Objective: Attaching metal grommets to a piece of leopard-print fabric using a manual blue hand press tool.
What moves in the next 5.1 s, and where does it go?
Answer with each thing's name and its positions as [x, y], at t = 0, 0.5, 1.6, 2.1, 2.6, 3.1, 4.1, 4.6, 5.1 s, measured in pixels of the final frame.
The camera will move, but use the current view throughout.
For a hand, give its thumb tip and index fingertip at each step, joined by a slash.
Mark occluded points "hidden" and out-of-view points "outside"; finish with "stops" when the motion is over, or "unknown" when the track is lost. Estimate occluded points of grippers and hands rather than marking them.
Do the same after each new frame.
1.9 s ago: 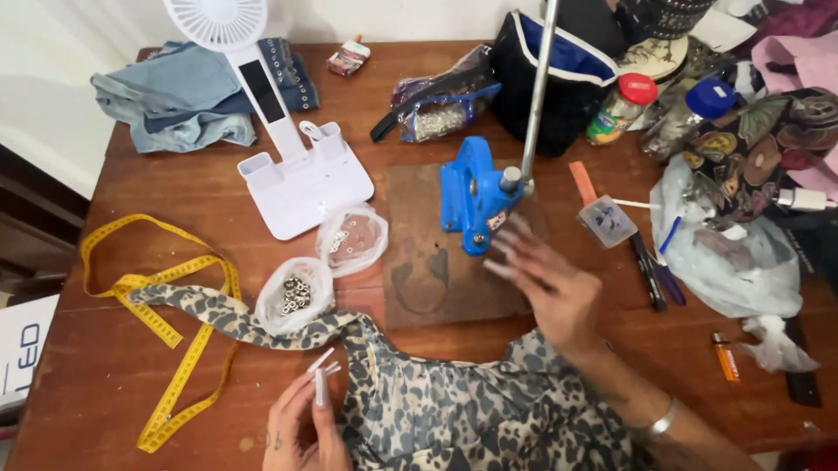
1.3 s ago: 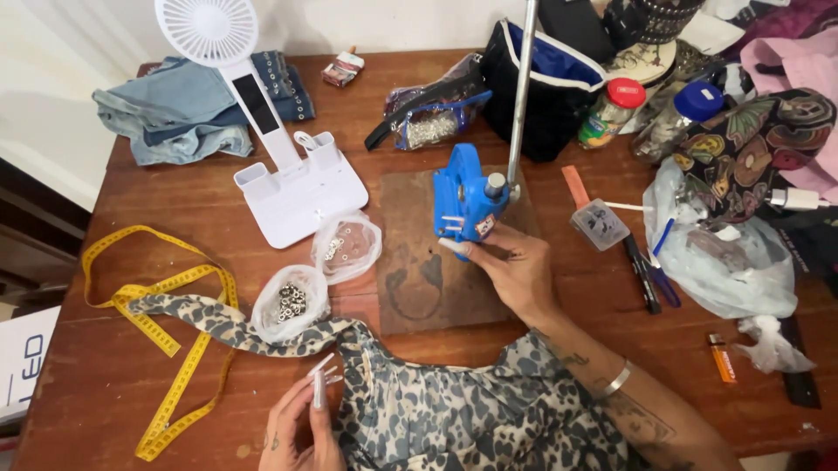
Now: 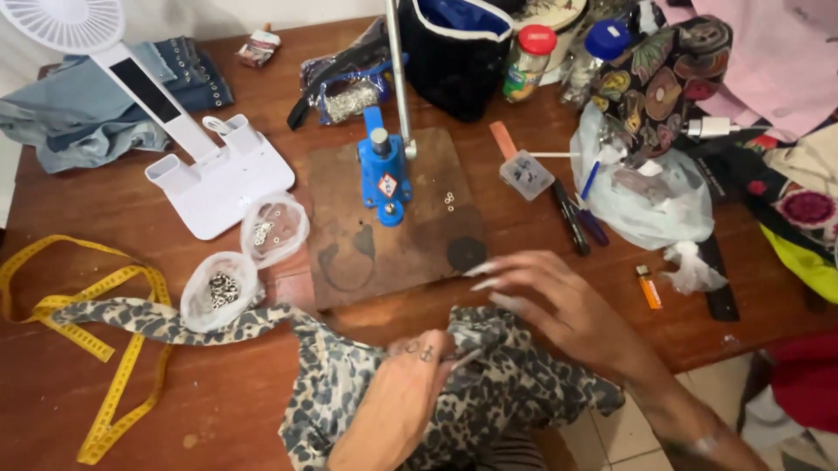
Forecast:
leopard-print fabric garment: [452, 386] [447, 437] outside outside [394, 400] [397, 373] [358, 403] [344, 425] [351, 418]
left hand: [451, 365]/[449, 360] [428, 430]/[417, 373] outside outside [367, 340]/[376, 342] [347, 324]/[357, 330] [284, 367]/[297, 372] [271, 380]/[291, 397] [279, 377]/[262, 415]
right hand: [503, 307]/[488, 293] [486, 387]/[489, 365] outside [484, 405]/[489, 417] [435, 306]/[436, 316] [424, 291]/[427, 293] [367, 309]/[367, 317] [369, 293]/[372, 301] [377, 266]/[380, 272]

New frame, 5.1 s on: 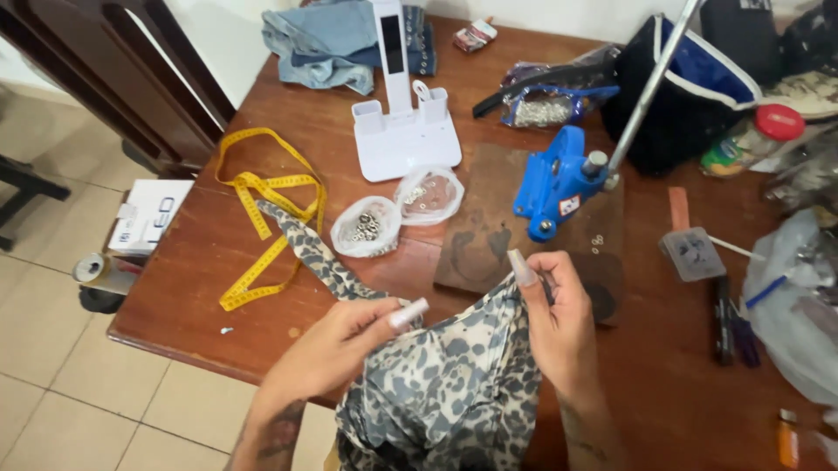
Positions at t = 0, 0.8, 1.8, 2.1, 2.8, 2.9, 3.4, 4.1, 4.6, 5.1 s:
leopard-print fabric garment: [445, 390] [428, 393] [501, 354] [497, 331] [493, 327] [494, 323] stops
left hand: [408, 322]/[383, 345] [401, 360]/[353, 334] [515, 279]/[506, 296] [512, 236]/[509, 244] [507, 224]/[502, 238] [508, 226]/[504, 237] [518, 239]/[534, 231] [512, 251]/[554, 237] [505, 253]/[549, 240] [484, 251]/[547, 238]
right hand: [528, 271]/[523, 278] [527, 261]/[526, 267] [576, 267]/[571, 275] [579, 231]/[580, 232] [570, 221]/[579, 223] [569, 220]/[579, 223] [561, 218]/[581, 216] [561, 223]/[580, 218] [632, 234]/[645, 221] [613, 236]/[643, 238]

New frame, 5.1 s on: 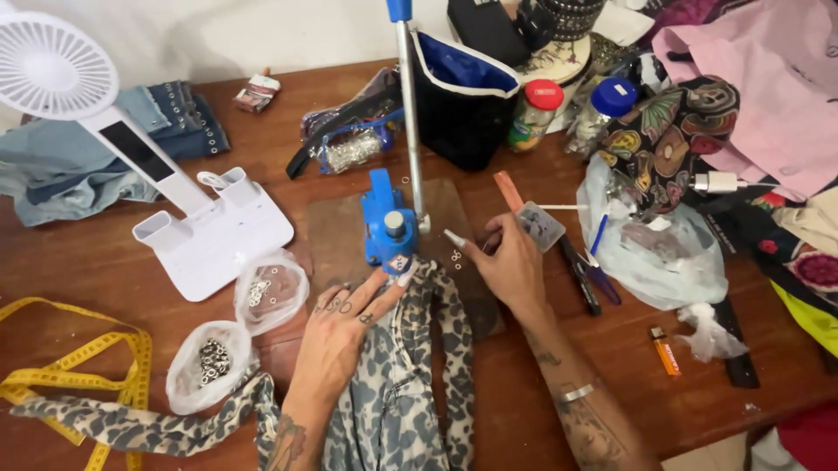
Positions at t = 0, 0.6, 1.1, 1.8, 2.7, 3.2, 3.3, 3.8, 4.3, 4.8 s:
leopard-print fabric garment: [390, 390] [387, 388] [387, 393] [387, 393] [386, 390] [377, 410] [376, 414] [377, 410] stops
left hand: [347, 322]/[399, 282] [350, 317]/[401, 283] [376, 311]/[406, 281] [376, 310]/[405, 281] [370, 310]/[404, 281] [375, 306]/[405, 281] [374, 305]/[406, 281] [376, 306]/[407, 283] stops
right hand: [462, 244]/[486, 234] [470, 260]/[491, 240] [474, 300]/[469, 266] [484, 343]/[480, 311] [510, 312]/[507, 309] [412, 276]/[410, 271] [404, 276]/[403, 270] [393, 275]/[394, 270] [385, 281]/[387, 273] [378, 286]/[383, 270]

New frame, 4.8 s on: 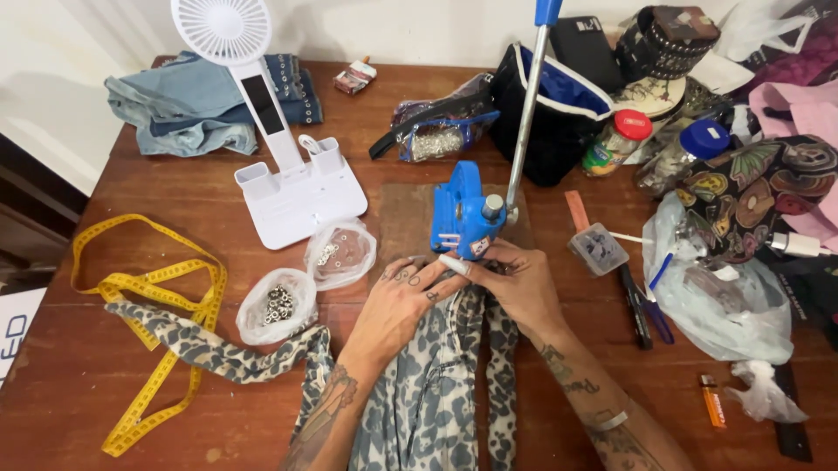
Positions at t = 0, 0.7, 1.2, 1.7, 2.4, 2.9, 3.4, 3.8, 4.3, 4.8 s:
right hand: [450, 269]/[457, 256] [458, 269]/[465, 252] [459, 269]/[464, 261] [459, 269]/[468, 258] [460, 260]/[463, 260] [459, 264]/[462, 261] [471, 271]/[466, 261] [474, 273]/[471, 255] [453, 269]/[460, 242] [461, 264]/[472, 253]

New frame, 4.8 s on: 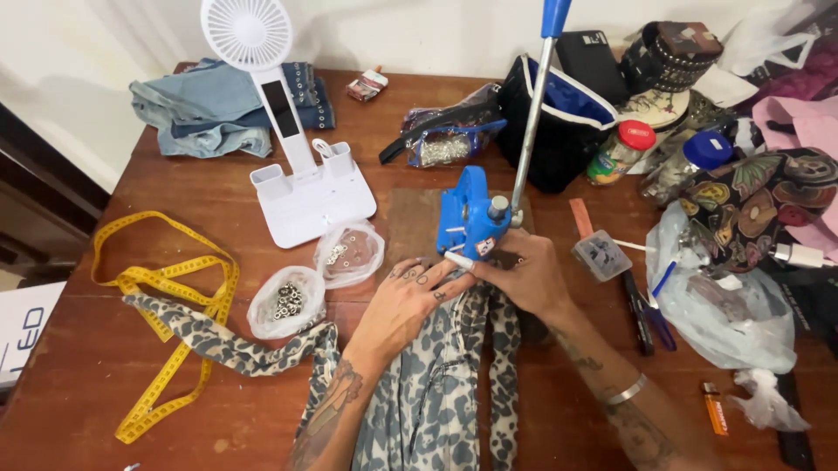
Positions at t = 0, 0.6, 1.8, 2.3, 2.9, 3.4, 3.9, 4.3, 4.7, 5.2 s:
right hand: [468, 264]/[478, 254] [472, 260]/[476, 260] [482, 296]/[476, 286] [509, 267]/[513, 253] [482, 282]/[468, 270] [485, 266]/[484, 259] [474, 260]/[481, 260] [472, 265]/[477, 264] [466, 268]/[473, 259] [467, 267]/[473, 250]

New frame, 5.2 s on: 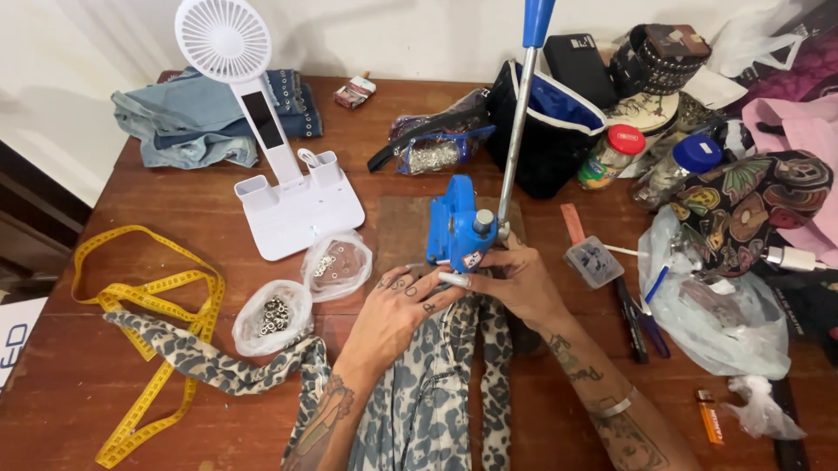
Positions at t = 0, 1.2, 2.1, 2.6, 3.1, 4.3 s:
leopard-print fabric garment: [419, 387] [418, 404] stops
hand press metal lever with blue grip: [521, 107] [533, 114] [507, 335] [506, 344] [501, 358] [499, 356]
left hand: [439, 304]/[468, 290] [415, 300]/[468, 282] [411, 302]/[463, 285] [409, 305]/[464, 283] [412, 304]/[464, 283] [420, 308]/[462, 286]
right hand: [456, 280]/[461, 261] outside [560, 442]/[521, 445] [508, 458]/outside [478, 470]/outside outside

